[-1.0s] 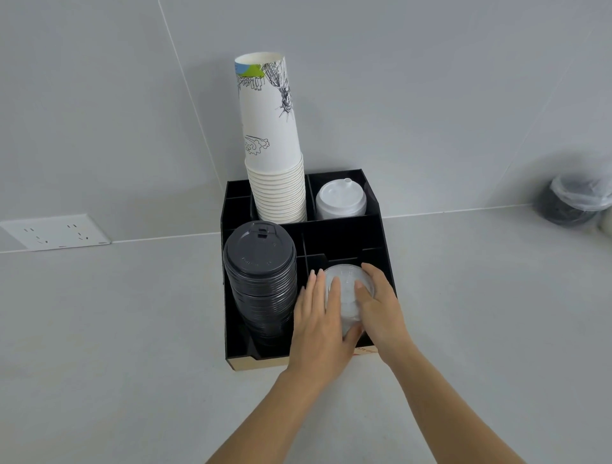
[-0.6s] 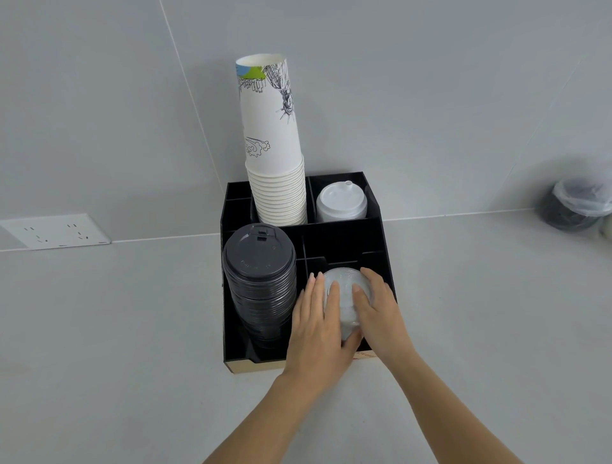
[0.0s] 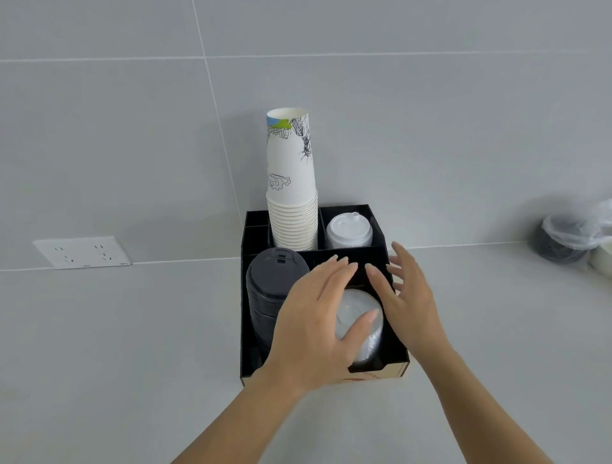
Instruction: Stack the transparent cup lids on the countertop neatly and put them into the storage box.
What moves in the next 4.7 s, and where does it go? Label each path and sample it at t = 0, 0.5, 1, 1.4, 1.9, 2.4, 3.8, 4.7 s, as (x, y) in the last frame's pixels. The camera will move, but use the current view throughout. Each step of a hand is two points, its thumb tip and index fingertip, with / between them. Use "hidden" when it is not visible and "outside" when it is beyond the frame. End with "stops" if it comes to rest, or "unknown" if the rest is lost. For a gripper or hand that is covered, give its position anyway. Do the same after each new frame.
stack of black cup lids: (273, 294) (273, 294) (273, 294) (273, 294) (273, 294) (286, 298) (279, 301) (281, 300)
left hand: (373, 306)/(355, 263) (268, 165)/(266, 141) (285, 181)/(266, 145) (289, 183)/(277, 153) (273, 182)/(258, 166) (256, 253)/(269, 248) (256, 270)/(267, 263) (251, 235)/(226, 192)
right hand: (368, 267)/(390, 236) (326, 164)/(348, 130) (287, 171)/(306, 144) (291, 171)/(296, 148) (297, 184)/(324, 162) (297, 254)/(290, 249) (291, 264)/(280, 262) (372, 231)/(376, 209)

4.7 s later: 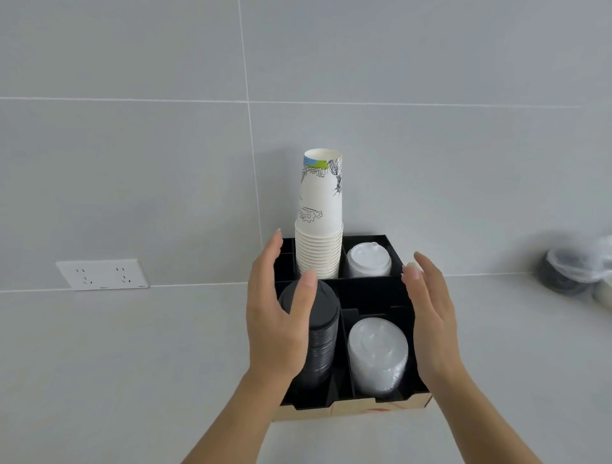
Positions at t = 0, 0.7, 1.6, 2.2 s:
left hand: (312, 272)/(284, 230) (414, 348)/(383, 313) (387, 350)/(365, 334) (383, 353)/(364, 340)
right hand: (413, 268)/(411, 246) (408, 313)/(400, 302) (398, 333)/(385, 319) (397, 333)/(384, 319)

